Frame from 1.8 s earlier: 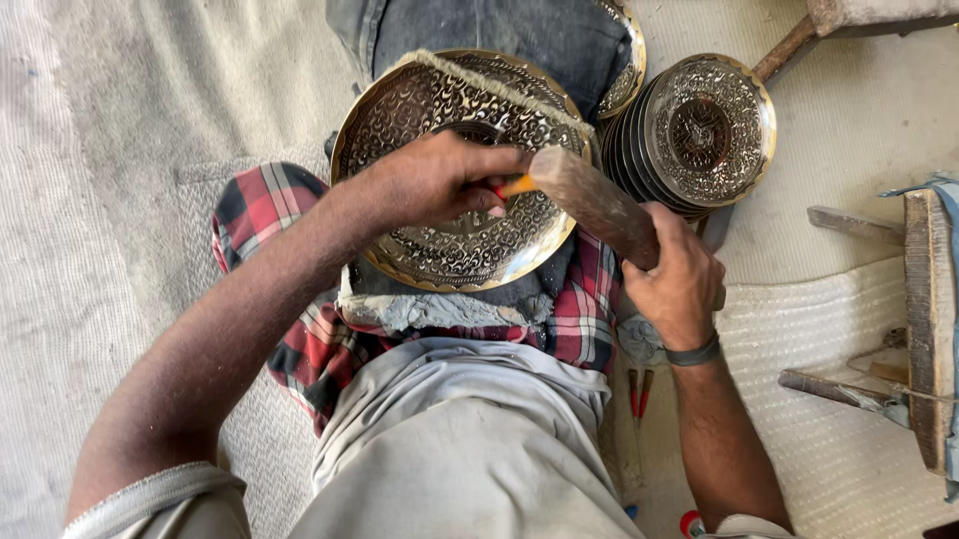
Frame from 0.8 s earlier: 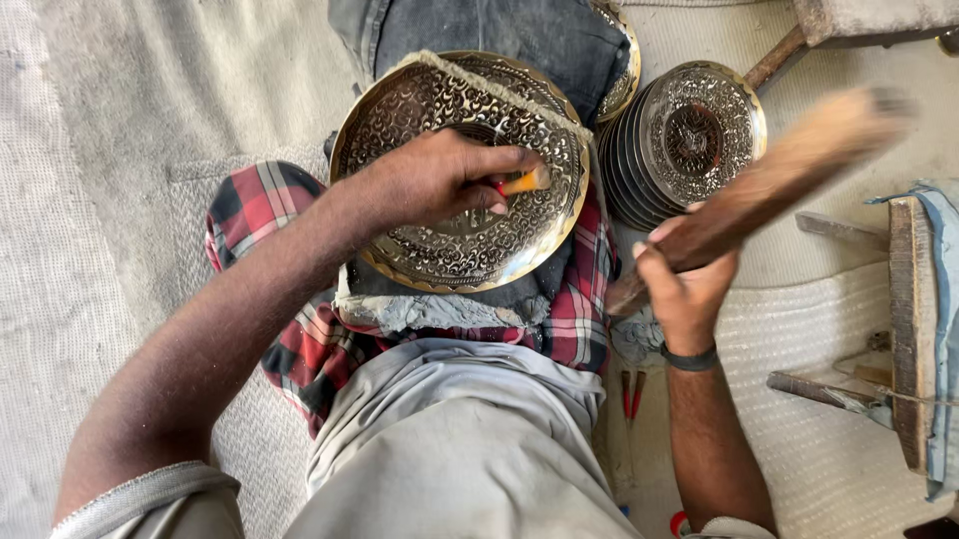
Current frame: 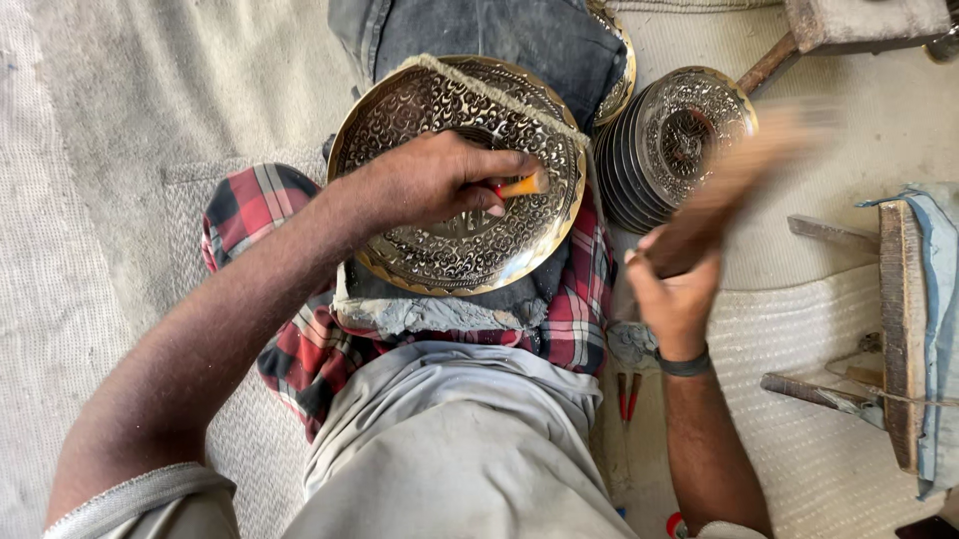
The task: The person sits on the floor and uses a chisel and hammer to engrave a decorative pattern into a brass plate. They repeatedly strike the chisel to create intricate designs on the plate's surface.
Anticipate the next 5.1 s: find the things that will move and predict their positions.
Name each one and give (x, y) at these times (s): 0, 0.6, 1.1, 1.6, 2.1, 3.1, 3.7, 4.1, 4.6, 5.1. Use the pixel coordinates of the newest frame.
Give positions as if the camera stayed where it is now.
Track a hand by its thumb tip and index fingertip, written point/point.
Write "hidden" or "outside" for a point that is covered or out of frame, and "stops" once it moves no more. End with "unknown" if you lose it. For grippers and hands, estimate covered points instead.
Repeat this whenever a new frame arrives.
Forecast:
wooden mallet stick: (712, 207) (615, 232) (653, 238) (645, 253) (567, 184) (591, 138) (592, 114) (629, 150) (592, 141) (597, 132)
chisel with orange and red handle: (511, 189) (515, 194) (513, 195) (437, 148) (435, 177) (440, 163) (438, 166) (439, 183) (443, 172) (444, 169)
left hand: (506, 213)/(540, 172) (507, 212)/(547, 171) (507, 215)/(546, 175) (469, 170)/(432, 123) (455, 194)/(426, 152) (453, 188)/(432, 156) (457, 185)/(432, 144) (458, 184)/(437, 153) (464, 189)/(434, 151) (462, 191)/(436, 157)
right hand: (628, 258)/(657, 227) (621, 270)/(655, 232) (619, 279)/(651, 238) (592, 293)/(629, 253) (602, 209)/(596, 140) (625, 164)/(597, 102) (632, 148)/(598, 88) (635, 144)/(613, 91) (634, 170)/(605, 112) (638, 192)/(621, 104)

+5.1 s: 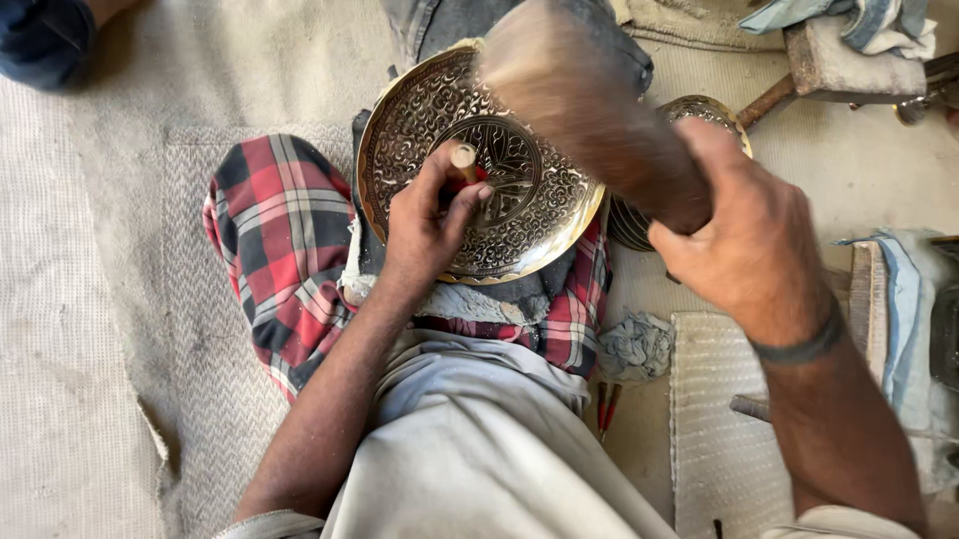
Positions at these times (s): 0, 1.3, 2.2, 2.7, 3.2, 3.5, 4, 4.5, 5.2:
wooden mallet stick: (629, 150) (612, 155) (634, 179) (622, 176) (620, 164) (609, 166) (627, 152) (608, 173) (632, 173)
left hand: (483, 191)/(463, 155) (484, 179)/(463, 137) (487, 180)/(473, 133) (488, 181)/(476, 139) (486, 176)/(462, 129) (486, 174)/(457, 131) (486, 175)/(458, 136) (484, 174)/(462, 130) (487, 176)/(468, 124)
right hand: (656, 209)/(660, 127) (650, 194)/(637, 128) (655, 215)/(648, 138) (651, 212)/(656, 129) (654, 219)/(665, 140) (642, 214)/(649, 131) (644, 191)/(634, 101) (646, 207)/(636, 138) (653, 201)/(649, 137)

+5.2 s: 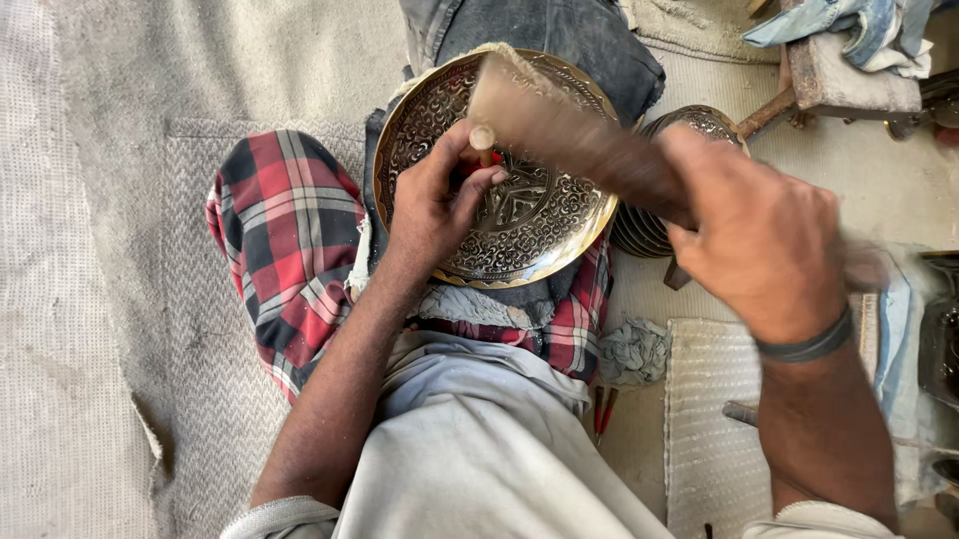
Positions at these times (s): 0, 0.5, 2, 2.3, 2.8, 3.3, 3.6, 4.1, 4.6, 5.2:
wooden mallet stick: (644, 177) (630, 165) (697, 105) (629, 121) (631, 167) (657, 127) (658, 174) (642, 170) (655, 133) (631, 192)
right hand: (663, 206)/(666, 142) (659, 213)/(662, 137) (642, 191)/(660, 110) (653, 169)/(653, 92) (660, 194)/(660, 117) (660, 197)/(675, 113) (654, 196)/(668, 115) (659, 196)/(681, 119) (660, 201)/(673, 127) (654, 230)/(666, 159)

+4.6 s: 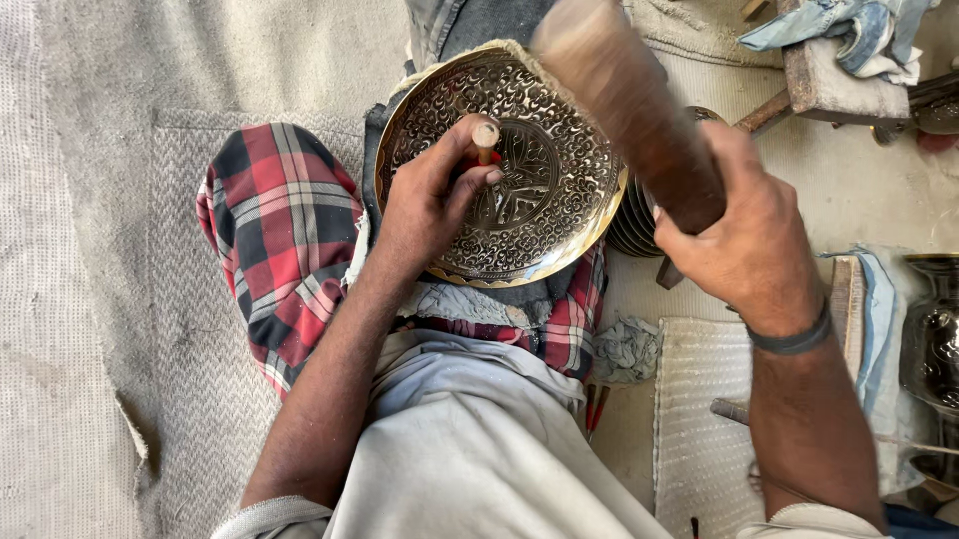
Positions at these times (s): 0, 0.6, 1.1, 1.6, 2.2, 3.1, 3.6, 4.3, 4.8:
wooden mallet stick: (659, 142) (631, 200) (604, 196) (620, 174) (678, 177) (668, 170) (642, 174) (621, 188) (658, 181)
chisel with orange and red handle: (485, 148) (486, 152) (480, 137) (510, 149) (520, 149) stops
left hand: (497, 175)/(487, 114) (493, 172)/(484, 114) (492, 166)/(480, 102) (511, 181)/(528, 120) (515, 180)/(538, 125) (514, 177)/(535, 117) (517, 175)/(542, 115) (512, 174)/(544, 115) (513, 179)/(546, 126)
right hand: (661, 210)/(679, 137) (653, 238)/(669, 169) (602, 255)/(639, 187) (609, 242)/(650, 171) (642, 246)/(681, 183) (650, 229)/(681, 171) (644, 238)/(674, 184) (632, 244)/(663, 192) (632, 244)/(664, 193)

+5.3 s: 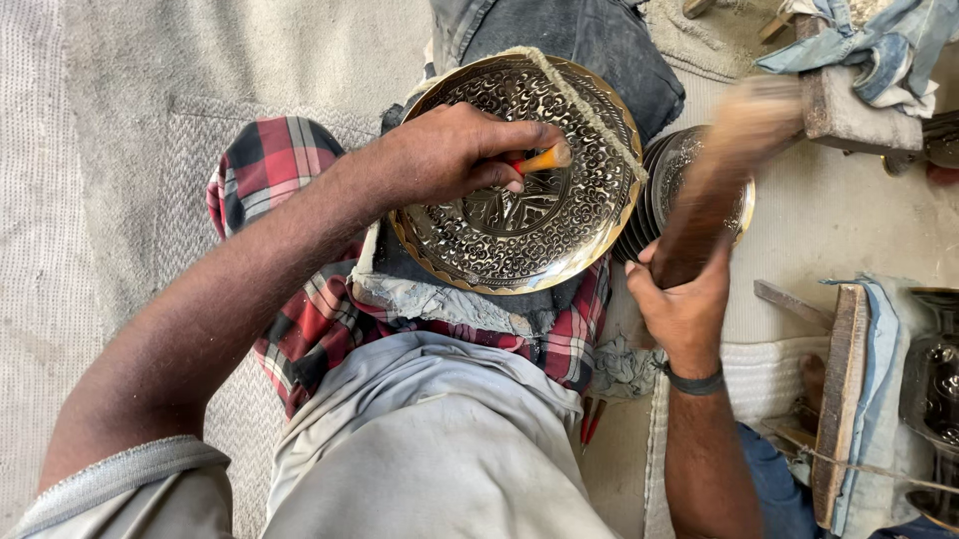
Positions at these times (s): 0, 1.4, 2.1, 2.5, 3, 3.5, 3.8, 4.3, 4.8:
wooden mallet stick: (710, 202) (771, 158) (726, 170) (693, 190) (607, 206) (698, 247) (678, 268) stops
chisel with orange and red handle: (536, 162) (521, 147) (523, 151) (518, 153) (515, 158) (327, 60) (234, 175) (269, 161) (282, 141)
left hand: (526, 188)/(563, 137) (519, 178)/(535, 122) (515, 179)/(541, 121) (512, 180)/(542, 125) (504, 183)/(540, 129) (369, 123)/(347, 74) (265, 180)/(221, 152) (292, 174)/(261, 145) (326, 159)/(277, 120)
right hand: (633, 263)/(679, 216) (652, 236)/(694, 178) (639, 243)/(679, 190) (635, 252)/(670, 197) (620, 261)/(658, 206) (612, 285)/(662, 244) (618, 285)/(664, 261) (604, 280)/(645, 262) (595, 285)/(657, 260)

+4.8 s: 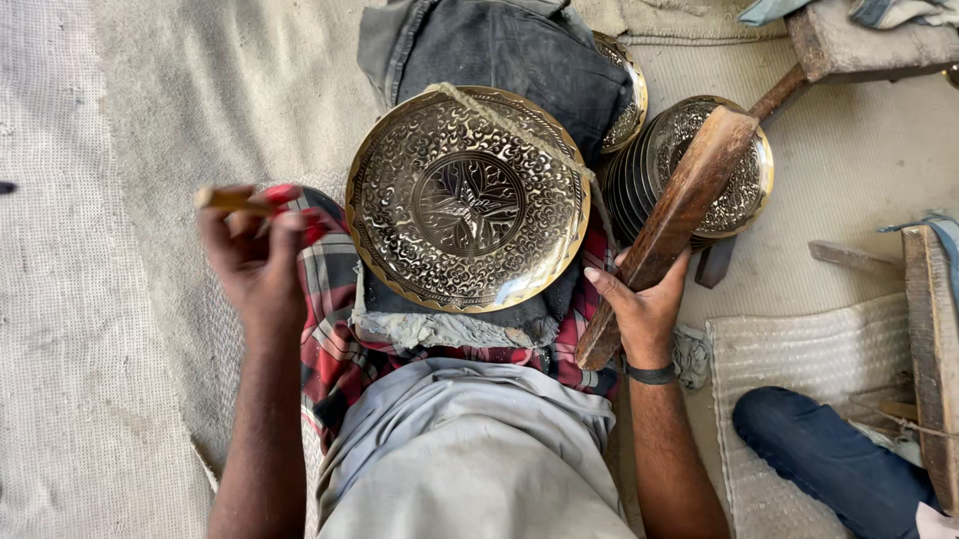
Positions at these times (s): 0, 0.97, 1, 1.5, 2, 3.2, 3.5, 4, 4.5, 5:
wooden mallet stick: (670, 232) (618, 207) (611, 197) (620, 220) (623, 215) (745, 171) (666, 193) (608, 206) (668, 179) (615, 211)
chisel with orange and red handle: (262, 207) (490, 187) (494, 184) (493, 179) (493, 185) (494, 179) (496, 176) (495, 180) stops
left hand: (300, 213)/(257, 190) (496, 213)/(504, 163) (496, 212)/(504, 161) (494, 207)/(505, 149) (493, 208)/(502, 152) (494, 211)/(505, 155) (493, 209)/(506, 156) (493, 213)/(506, 158) (490, 210)/(507, 152) (487, 212)/(506, 162)
right hand: (593, 270)/(654, 231) (634, 236)/(658, 163) (635, 238)/(654, 163) (635, 262)/(656, 185) (637, 253)/(649, 177) (637, 247)/(683, 173) (633, 247)/(665, 176) (627, 256)/(653, 186) (628, 256)/(658, 186) (624, 266)/(651, 191)

